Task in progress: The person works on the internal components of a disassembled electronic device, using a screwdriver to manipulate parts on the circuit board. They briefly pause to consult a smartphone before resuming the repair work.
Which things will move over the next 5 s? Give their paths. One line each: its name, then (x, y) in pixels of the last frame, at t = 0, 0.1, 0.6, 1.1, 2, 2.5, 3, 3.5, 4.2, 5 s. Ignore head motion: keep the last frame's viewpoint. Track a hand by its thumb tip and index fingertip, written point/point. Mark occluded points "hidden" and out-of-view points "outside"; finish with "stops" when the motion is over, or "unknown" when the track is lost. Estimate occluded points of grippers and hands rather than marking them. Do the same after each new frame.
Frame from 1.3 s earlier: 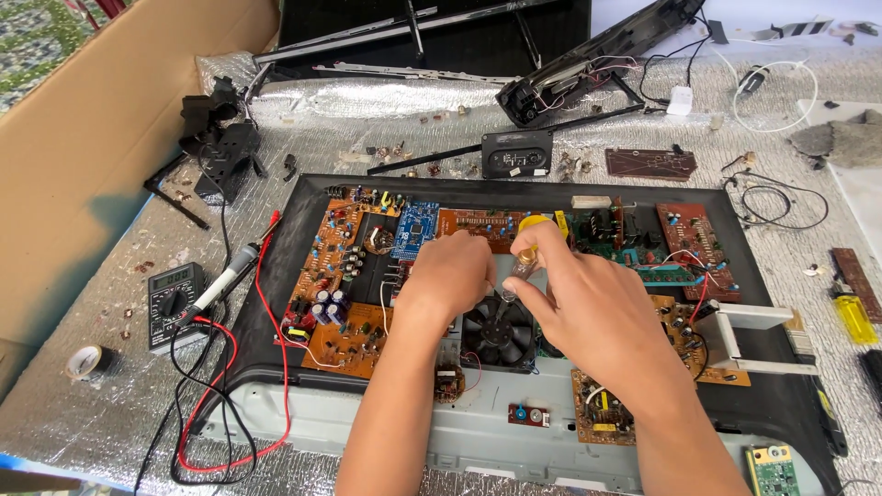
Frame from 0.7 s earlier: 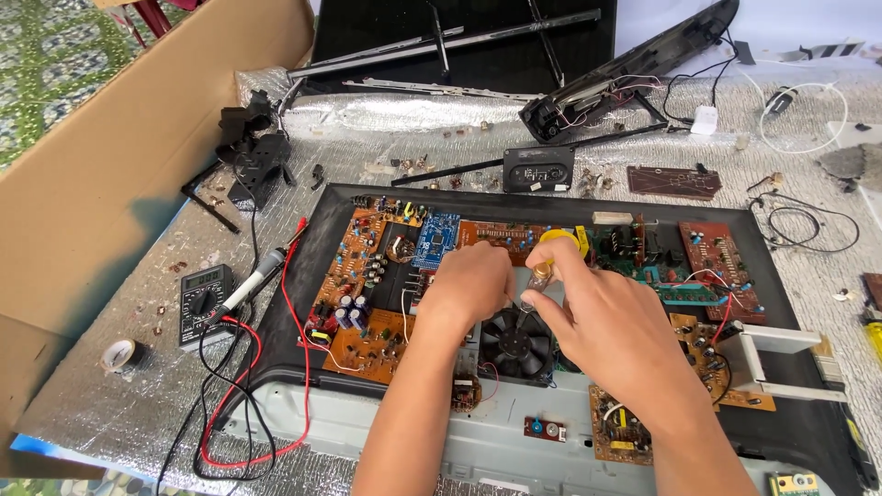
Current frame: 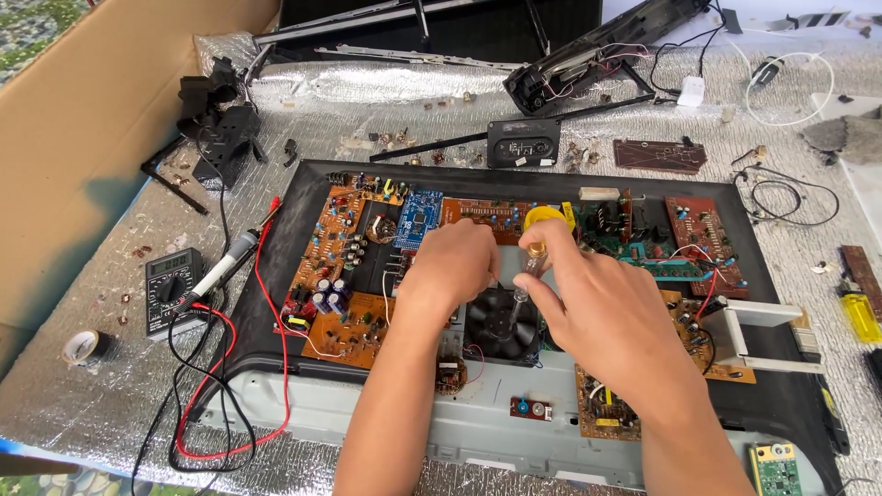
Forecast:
clear-handled tester screwdriver: (529, 271) (529, 269) (520, 267) (514, 272) (514, 273) (517, 277) (663, 213) (747, 208) (778, 231) (819, 247)
left hand: (471, 271)/(488, 288) (472, 270)/(488, 288) (473, 273)/(484, 288) (475, 271)/(486, 288) (477, 271)/(489, 286) (472, 269)/(475, 285) (596, 248)/(582, 235) (613, 232)/(609, 232) (642, 256)/(628, 270) (659, 267)/(638, 288)
right hand: (524, 282)/(534, 251) (524, 279)/(535, 247) (515, 281)/(526, 249) (509, 290)/(516, 257) (510, 287)/(521, 258) (513, 296)/(519, 261) (690, 220)/(741, 165) (810, 192)/(875, 134) (845, 214)/(817, 183) outside/(881, 189)

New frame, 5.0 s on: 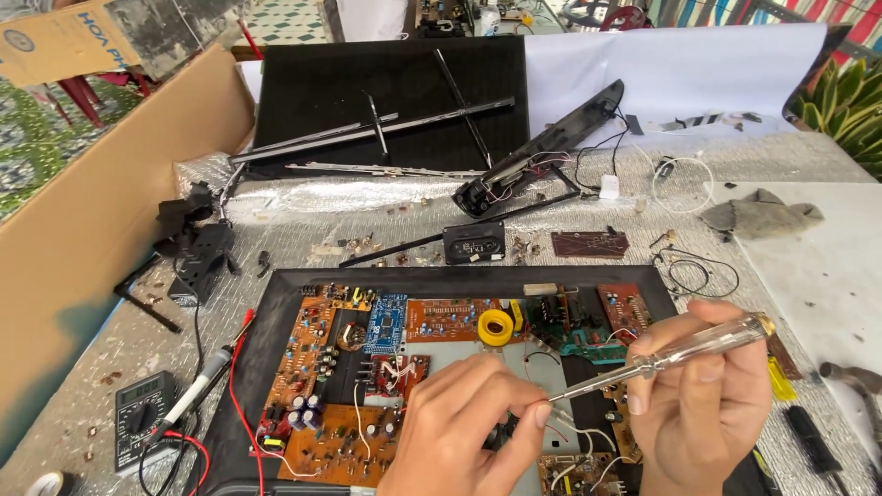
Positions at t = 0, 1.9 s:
clear-handled tester screwdriver: (661, 360) (698, 428)
left hand: (542, 398)/(538, 408) (600, 465)/(569, 477)
right hand: (704, 359)/(691, 316) (723, 435)/(725, 404)

